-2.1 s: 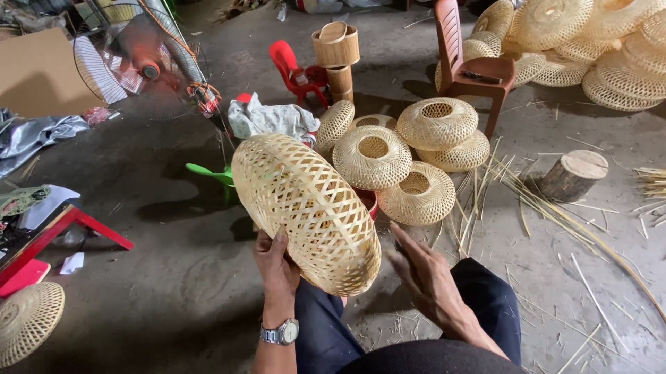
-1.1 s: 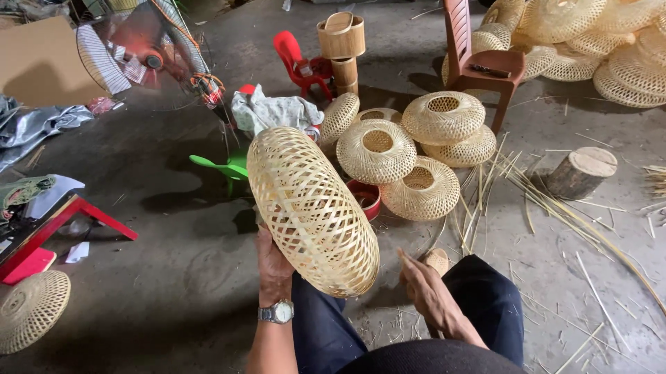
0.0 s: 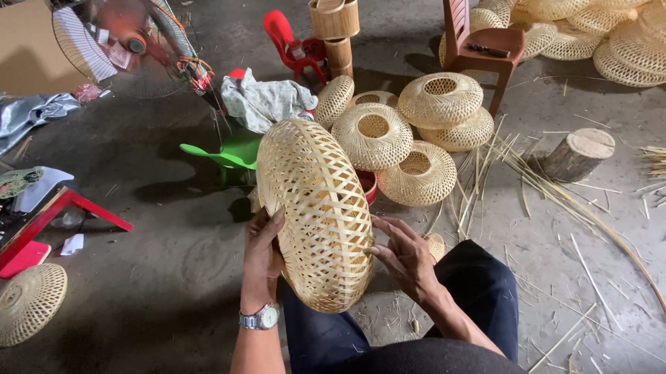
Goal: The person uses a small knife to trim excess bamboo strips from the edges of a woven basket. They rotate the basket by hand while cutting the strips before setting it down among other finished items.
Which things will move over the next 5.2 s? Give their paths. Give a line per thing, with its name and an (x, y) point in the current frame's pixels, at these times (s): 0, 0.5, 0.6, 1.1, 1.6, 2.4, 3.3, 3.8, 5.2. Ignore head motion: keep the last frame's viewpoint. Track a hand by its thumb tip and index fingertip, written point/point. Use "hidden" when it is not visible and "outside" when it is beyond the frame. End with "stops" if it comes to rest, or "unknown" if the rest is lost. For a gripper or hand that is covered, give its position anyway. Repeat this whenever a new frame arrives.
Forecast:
round woven bamboo basket: (314, 214) (316, 217) (316, 216) (314, 214) (296, 192) (285, 202) (276, 213) (287, 218) (324, 234)
knife with long wooden handle: (409, 277) (403, 277) (401, 269) (403, 271) (411, 258) (413, 280) (432, 253) (435, 241) (454, 239)
left hand: (279, 216)/(284, 199) (280, 217)/(285, 201) (282, 218)/(286, 200) (287, 217)/(289, 201) (312, 228)/(303, 193) (300, 197)/(281, 209) (307, 214)/(291, 192) (303, 219)/(283, 219) (324, 233)/(319, 217)
right hand: (370, 249)/(376, 218) (383, 240)/(376, 223) (379, 238)/(374, 222) (372, 244)/(369, 223) (378, 238)/(384, 190) (414, 243)/(390, 247) (378, 237)/(384, 191) (388, 236)/(365, 205) (404, 242)/(374, 210)

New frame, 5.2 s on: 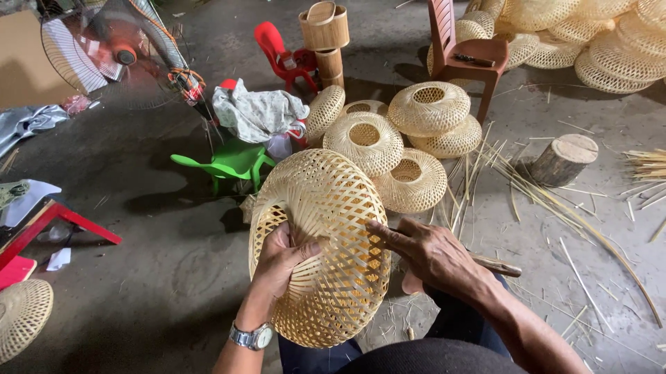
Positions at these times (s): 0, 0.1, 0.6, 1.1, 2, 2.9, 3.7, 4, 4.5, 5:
round woven bamboo basket: (318, 247) (318, 248) (317, 246) (310, 239) (277, 208) (289, 210) (333, 244) (340, 243) (306, 235) (282, 215)
knife with long wooden handle: (447, 250) (450, 249) (467, 244) (475, 237) (419, 258) (429, 240) (456, 240) (465, 228) (479, 210) (440, 252)
left hand: (319, 246)/(313, 230) (319, 246)/(313, 227) (321, 244)/(316, 223) (323, 237)/(316, 212) (317, 233)/(291, 213) (312, 242)/(291, 221) (311, 232)/(306, 220) (323, 228)/(322, 197) (322, 226)/(310, 210) (322, 223)/(302, 220)
right hand: (399, 254)/(368, 223) (401, 255)/(371, 223) (410, 267)/(378, 228) (407, 241)/(379, 214) (379, 232)/(385, 190) (373, 230)/(366, 185) (393, 236)/(368, 201) (391, 223)/(374, 195) (415, 190)/(386, 170) (391, 240)/(382, 193)

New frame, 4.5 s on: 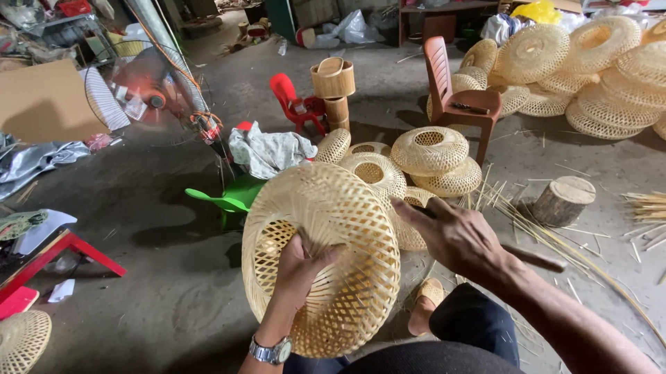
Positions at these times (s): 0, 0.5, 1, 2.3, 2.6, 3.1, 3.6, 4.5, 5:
round woven bamboo basket: (321, 259) (300, 238) (301, 238) (300, 248) (295, 250) (295, 247) (294, 248) (292, 253) (298, 254)
knife with long wooden handle: (484, 239) (448, 279) (452, 272) (412, 300) (462, 289) (435, 287) (410, 294) stops
left hand: (337, 250)/(325, 235) (337, 246)/(317, 243) (341, 251)/(322, 242) (344, 255)/(323, 261) (334, 250)/(316, 248) (337, 245)/(318, 232) (343, 247)/(319, 230) (345, 250)/(326, 238) (350, 254)/(337, 253)
right hand: (424, 219)/(397, 200) (401, 266)/(393, 220) (400, 251)/(378, 221) (367, 283)/(356, 252) (414, 251)/(418, 212) (374, 275)/(376, 230) (369, 275)/(375, 229) (363, 268)/(369, 228) (371, 263)/(368, 236)

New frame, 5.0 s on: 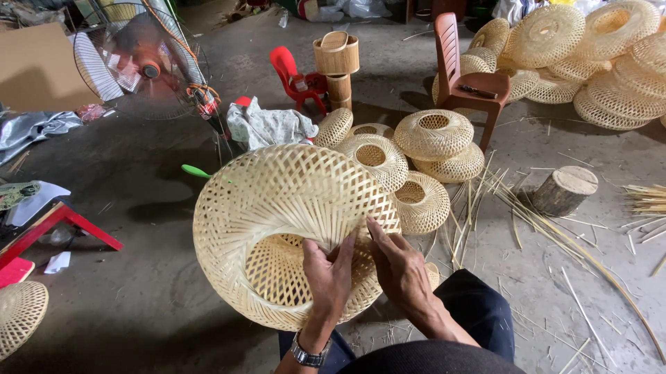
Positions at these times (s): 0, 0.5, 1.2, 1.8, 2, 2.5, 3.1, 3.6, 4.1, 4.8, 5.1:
round woven bamboo basket: (297, 237) (296, 233) (296, 229) (314, 229) (320, 219) (330, 216) (333, 221) (335, 225) (337, 228) (345, 250) (351, 257)
knife with long wooden handle: (408, 278) (443, 266) (439, 264) (426, 282) (419, 282) (427, 271) (439, 257) (436, 261) (425, 266) (465, 249) (479, 240)
left hand: (350, 238)/(337, 237) (338, 236)/(321, 238) (336, 225)/(320, 220) (319, 229)/(300, 236) (312, 230)/(302, 218) (293, 206)/(300, 204) (291, 207)/(303, 202) (293, 211)/(303, 205) (291, 216)/(307, 212) (306, 209)/(328, 208) (314, 211)/(336, 208)
right hand: (372, 247)/(369, 220) (405, 227)/(406, 192) (389, 245)/(357, 225) (419, 237)/(397, 242) (391, 252)/(388, 221) (400, 248)/(402, 220) (382, 246)/(385, 200) (385, 250)/(373, 218) (381, 253)/(377, 210) (409, 253)/(375, 233) (404, 278)/(378, 238)

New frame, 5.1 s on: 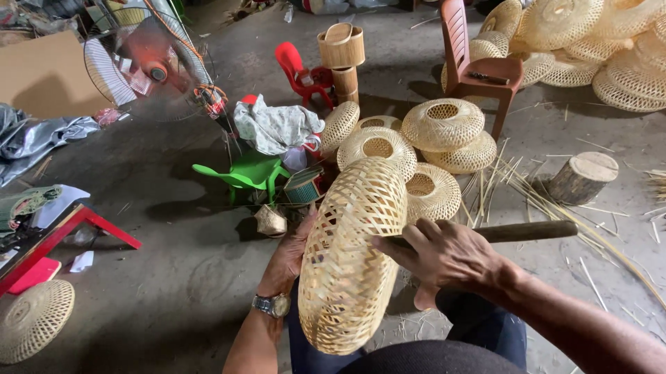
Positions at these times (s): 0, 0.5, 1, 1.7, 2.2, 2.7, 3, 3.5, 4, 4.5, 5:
round woven bamboo basket: (352, 255) (365, 245) (364, 249) (345, 220) (345, 224) (346, 236) (342, 236) (344, 236) (352, 238) (355, 235) (357, 232)
knife with long wooden handle: (481, 235) (473, 241) (485, 227) (444, 274) (431, 262) (406, 268) (409, 266) (415, 264) (420, 261) (425, 244) (424, 231)
left hand: (312, 210)/(336, 206) (313, 208)/(347, 207) (327, 234)/(330, 203) (289, 221)/(312, 211) (288, 226)/(310, 218) (299, 247)/(313, 232) (285, 242)/(314, 229) (292, 246)/(313, 230) (296, 254)/(318, 239) (302, 253)/(319, 239) (309, 251)/(320, 238)
right hand: (405, 274)/(377, 235) (413, 233)/(381, 222) (428, 228)/(453, 233) (385, 262)/(386, 214) (368, 256)/(360, 208) (364, 255)/(348, 223) (376, 237)/(365, 209) (373, 249)/(368, 206) (370, 248)/(354, 214) (378, 245)/(367, 200) (371, 235)/(357, 202)

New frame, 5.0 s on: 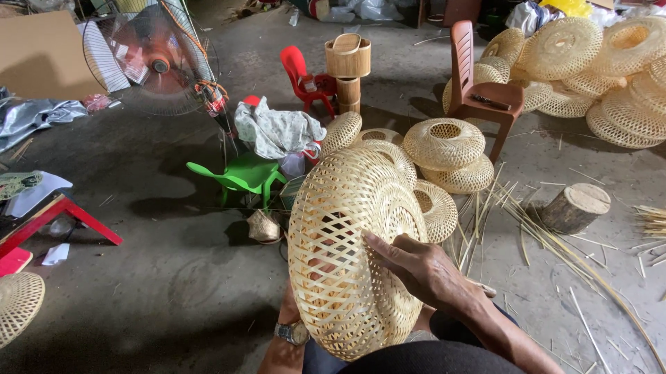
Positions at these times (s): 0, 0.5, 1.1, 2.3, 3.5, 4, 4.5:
round woven bamboo basket: (357, 253) (364, 263) (335, 228) (336, 223) (341, 233) stops
knife with long wooden handle: (435, 270) (463, 251) (444, 324) hidden hidden hidden hidden
left hand: (305, 270)/(318, 256) (304, 262)/(323, 251) (292, 235)/(305, 228) (315, 214)/(314, 220) (325, 221)/(321, 222) stops
right hand: (378, 268)/(366, 233) (399, 259)/(386, 235) (442, 300)/(436, 309) (389, 256)/(398, 233) (389, 262)/(393, 242) (387, 261)/(393, 239) (385, 264)/(393, 246)

